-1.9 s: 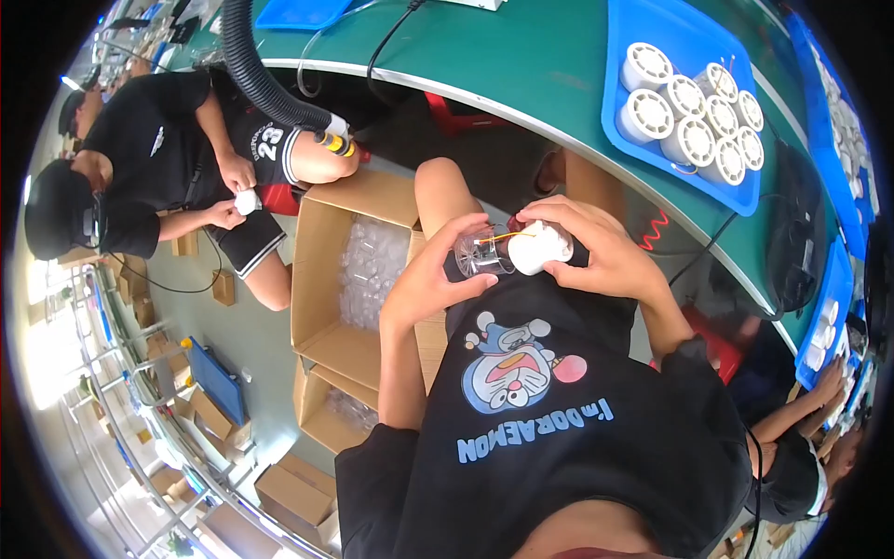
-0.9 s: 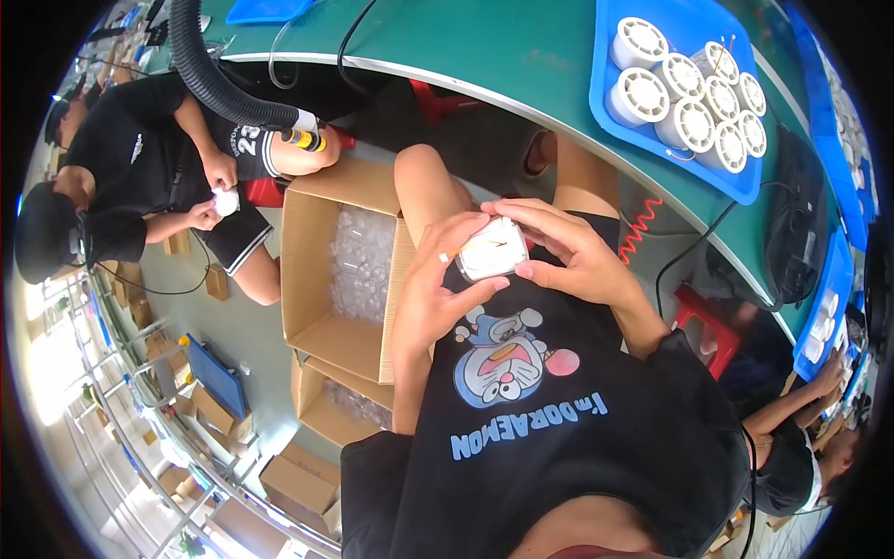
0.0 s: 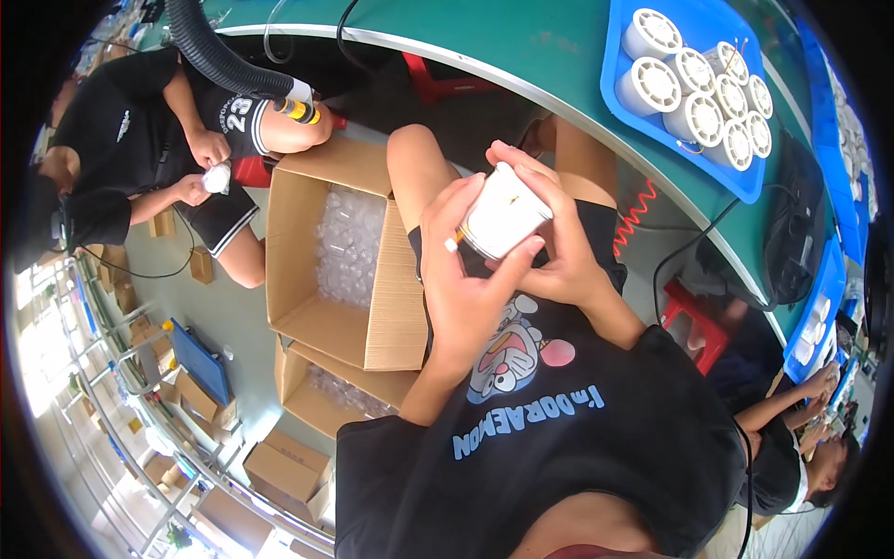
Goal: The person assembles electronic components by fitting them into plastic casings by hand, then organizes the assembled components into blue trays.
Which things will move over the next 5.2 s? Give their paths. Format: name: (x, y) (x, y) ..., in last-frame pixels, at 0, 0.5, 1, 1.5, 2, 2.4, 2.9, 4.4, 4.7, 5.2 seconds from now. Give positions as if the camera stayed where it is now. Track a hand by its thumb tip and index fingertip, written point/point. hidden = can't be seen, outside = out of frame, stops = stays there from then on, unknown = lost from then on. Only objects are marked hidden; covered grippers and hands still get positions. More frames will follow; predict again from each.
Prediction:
white cylindrical component with wire: (503, 212) (524, 229) (517, 234) (523, 233) (511, 207) (511, 162) (506, 144) hidden outside outside
clear plastic casing: (499, 217) (520, 234) (513, 239) (520, 237) (509, 210) (510, 166) (505, 149) hidden outside outside
white cylindrical component with wire: (651, 35) (651, 35) (651, 35) (651, 35) (651, 35) (651, 35) (651, 35) (651, 35) (651, 35) outside
left hand: (532, 244)/(477, 184) (554, 264)/(497, 199) (545, 267)/(489, 204) (555, 255)/(496, 213) (539, 230)/(481, 178) (543, 215)/(469, 145) (471, 168)/(495, 132) (432, 196)/(449, 197) (419, 206)/(438, 204) (376, 263)/(370, 266)
right hand: (491, 266)/(513, 167) (500, 280)/(543, 179) (562, 282)/(524, 186) (509, 287)/(525, 181) (509, 258)/(517, 163) (505, 220)/(544, 114) (502, 202)/(549, 94) unknown

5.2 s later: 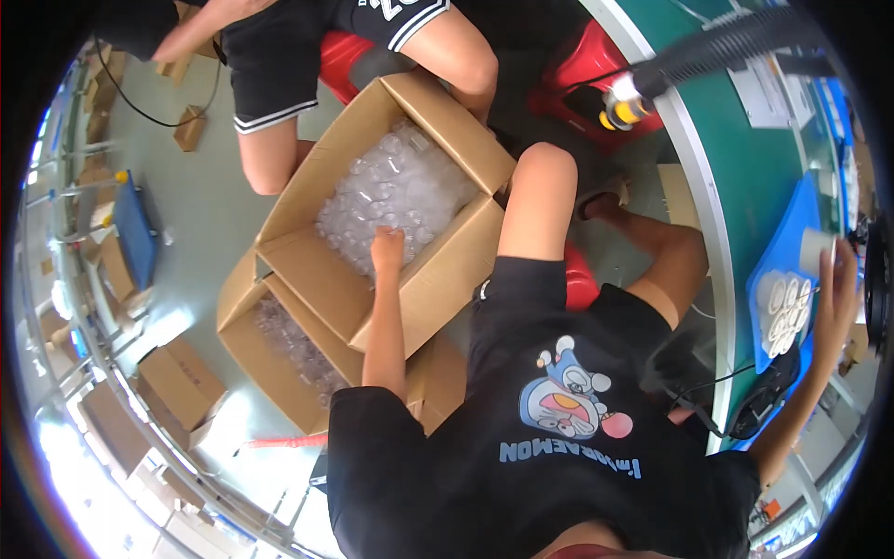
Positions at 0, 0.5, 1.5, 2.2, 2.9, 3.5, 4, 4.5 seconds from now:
white cylindrical component with wire: (819, 253) (587, 113) (649, 288) (693, 343) (690, 375) (687, 384) (659, 376) (669, 346)
clear plastic casing: hidden hidden (560, 122) (638, 293) (665, 329) (673, 347) (663, 345) (636, 322)
left hand: (407, 230)/(396, 228) (423, 231)/(414, 223) (535, 109)/(567, 113) (621, 324)/(639, 259) (641, 354)/(682, 304) (646, 366)/(692, 338) (658, 355)/(671, 337) (641, 304)/(638, 309)
right hand: (825, 259)/(828, 240) (594, 103)/(552, 109) (673, 289)/(663, 264) (714, 355)/(699, 306) (714, 356)/(692, 342) (705, 350)/(676, 368) (682, 337)/(652, 354) (670, 349)/(678, 325)

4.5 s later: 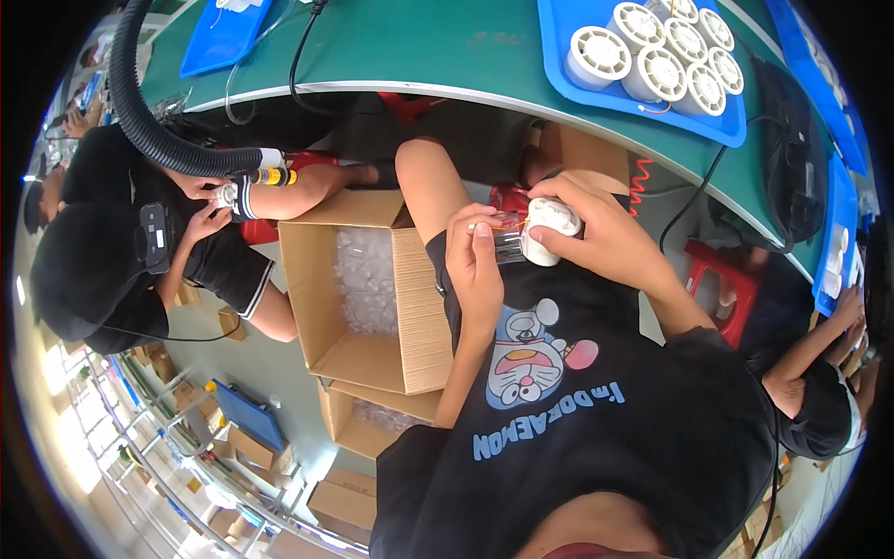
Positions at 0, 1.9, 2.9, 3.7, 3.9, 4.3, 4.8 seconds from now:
white cylindrical component with wire: (549, 231) (515, 250) (537, 255) (514, 191) (533, 190) (506, 196) (516, 188)
clear plastic casing: (503, 239) (505, 253) (534, 260) (513, 195) (533, 194) (505, 200) (516, 192)
left hand: (483, 225)/(498, 225) (510, 269)/(495, 232) (527, 392)/(502, 236) (472, 228)/(471, 173) (494, 230)/(467, 181) (455, 197)/(525, 167) (473, 211)/(494, 160)
right hand: (545, 234)/(539, 203) (530, 285)/(535, 205) (521, 302)/(524, 201) (524, 247)/(551, 149) (542, 235)/(565, 135) (528, 253)/(547, 138) (534, 228)/(539, 124)

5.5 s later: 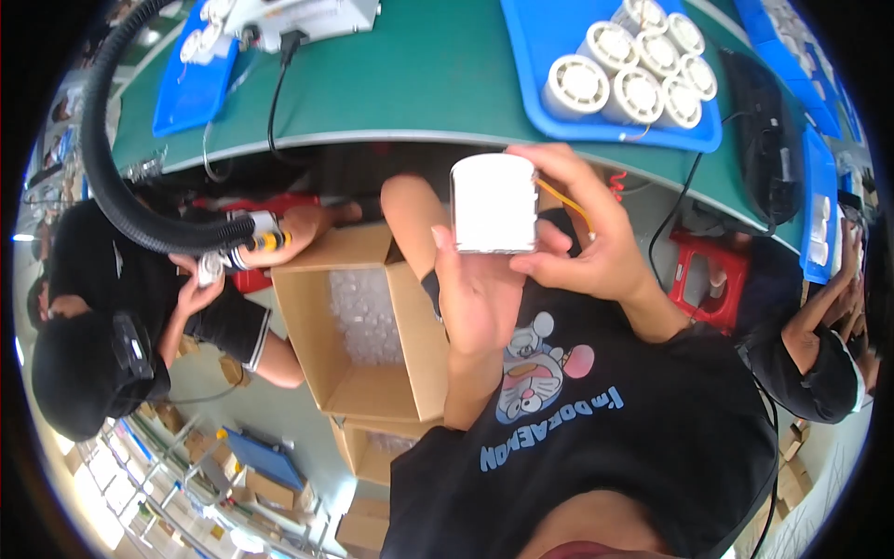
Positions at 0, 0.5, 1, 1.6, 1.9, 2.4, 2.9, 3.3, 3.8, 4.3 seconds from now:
white cylindrical component with wire: (494, 204) outside outside outside outside outside hidden hidden hidden hidden
clear plastic casing: (494, 208) outside outside outside outside outside hidden hidden hidden hidden
white cylindrical component with wire: (641, 15) (641, 15) (641, 15) (618, 5) outside (395, 257) (308, 230) (312, 251) (342, 286) (351, 299)
clear plastic casing: hidden hidden hidden hidden hidden hidden hidden hidden (370, 296) (384, 325)
left hand: (425, 236)/(494, 180) (458, 243)/(473, 239) (426, 274)/(435, 270) (437, 266)/(446, 264) (430, 271)/(440, 266) (428, 268)/(438, 262) (391, 307)/(392, 308) (376, 267)/(374, 283) (374, 289)/(369, 304) (406, 331)/(364, 327)
right hand: (523, 265)/(519, 154) outside outside (611, 11)/outside outside (504, 119)/(461, 111) (344, 178)/(335, 181) (338, 178)/(341, 204) (371, 229)/(375, 226) (401, 273)/(384, 240)

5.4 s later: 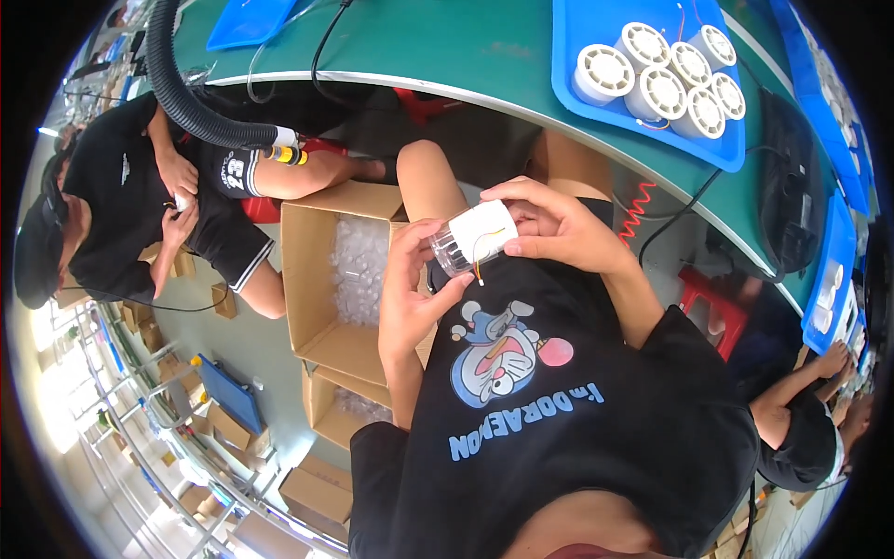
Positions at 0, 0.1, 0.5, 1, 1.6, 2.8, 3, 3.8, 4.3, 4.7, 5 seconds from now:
white cylindrical component with wire: (483, 231) (477, 235) (480, 248) (478, 248) (473, 211) (486, 194) (486, 205) outside hidden outside outside
clear plastic casing: (453, 247) (448, 251) (471, 254) (472, 252) (472, 215) (486, 198) (486, 209) outside hidden outside outside
white cylindrical component with wire: (712, 48) (712, 48) (712, 48) (712, 48) (712, 48) (712, 48) (712, 48) (712, 48) (712, 48) (736, 50) (680, 36)
left hand: (470, 281)/(440, 226) (470, 282)/(437, 227) (486, 294)/(447, 232) (487, 294)/(449, 233) (470, 234)/(465, 215) (424, 211)/(443, 177) (434, 207)/(484, 181) (437, 205)/(465, 203) (396, 250)/(411, 243) (400, 289)/(409, 289) (385, 289)/(385, 292)
right hand: (513, 251)/(488, 197) (508, 261)/(484, 201) (507, 275)/(490, 206) (505, 274)/(490, 208) (495, 263)/(493, 170) (497, 233)/(500, 154) (483, 251)/(481, 158) outside outside (756, 49)/(752, 29) outside

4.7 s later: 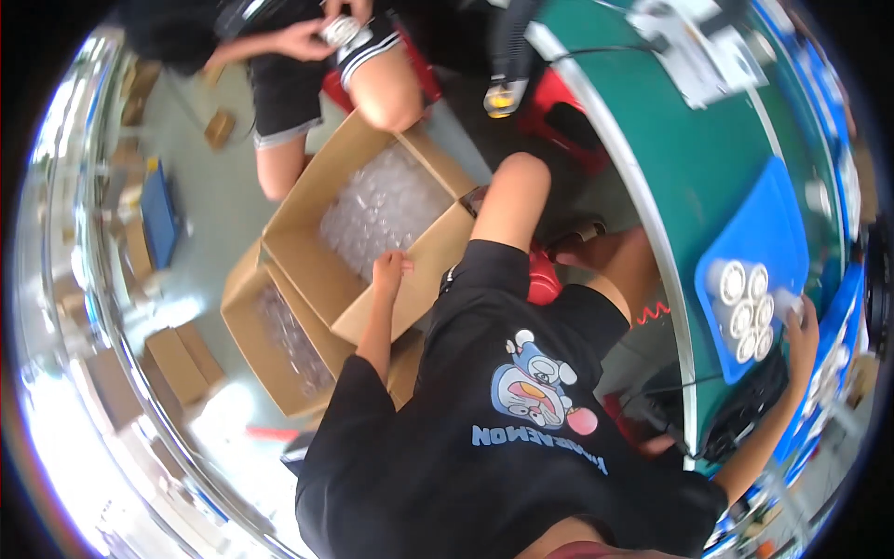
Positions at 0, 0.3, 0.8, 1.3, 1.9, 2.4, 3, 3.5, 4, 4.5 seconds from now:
white cylindrical component with wire: (788, 305) (784, 310) (503, 122) (497, 125) (584, 244) (616, 293) (619, 307) (621, 315) (612, 320) (612, 314)
clear plastic casing: hidden hidden hidden (375, 209) (461, 123) (507, 212) (554, 281) (577, 298) (590, 314) (594, 309)
left hand: (400, 251)/(405, 256) (382, 240)/(377, 241) (405, 210)/(385, 206) (387, 210)/(381, 214) (446, 139)/(474, 118) (497, 234)/(504, 189) (531, 308)/(553, 246) (558, 333)/(584, 263) (562, 342)/(584, 274) (571, 337)/(583, 273)
right hand: (799, 313)/(808, 299) (811, 295)/(799, 264) (543, 105)/(504, 114) (545, 117)/(505, 120) (597, 236)/(575, 222) (595, 308)/(611, 271) (601, 335)/(612, 297) (608, 345)/(641, 293) (599, 353)/(635, 295) (600, 343)/(629, 288)

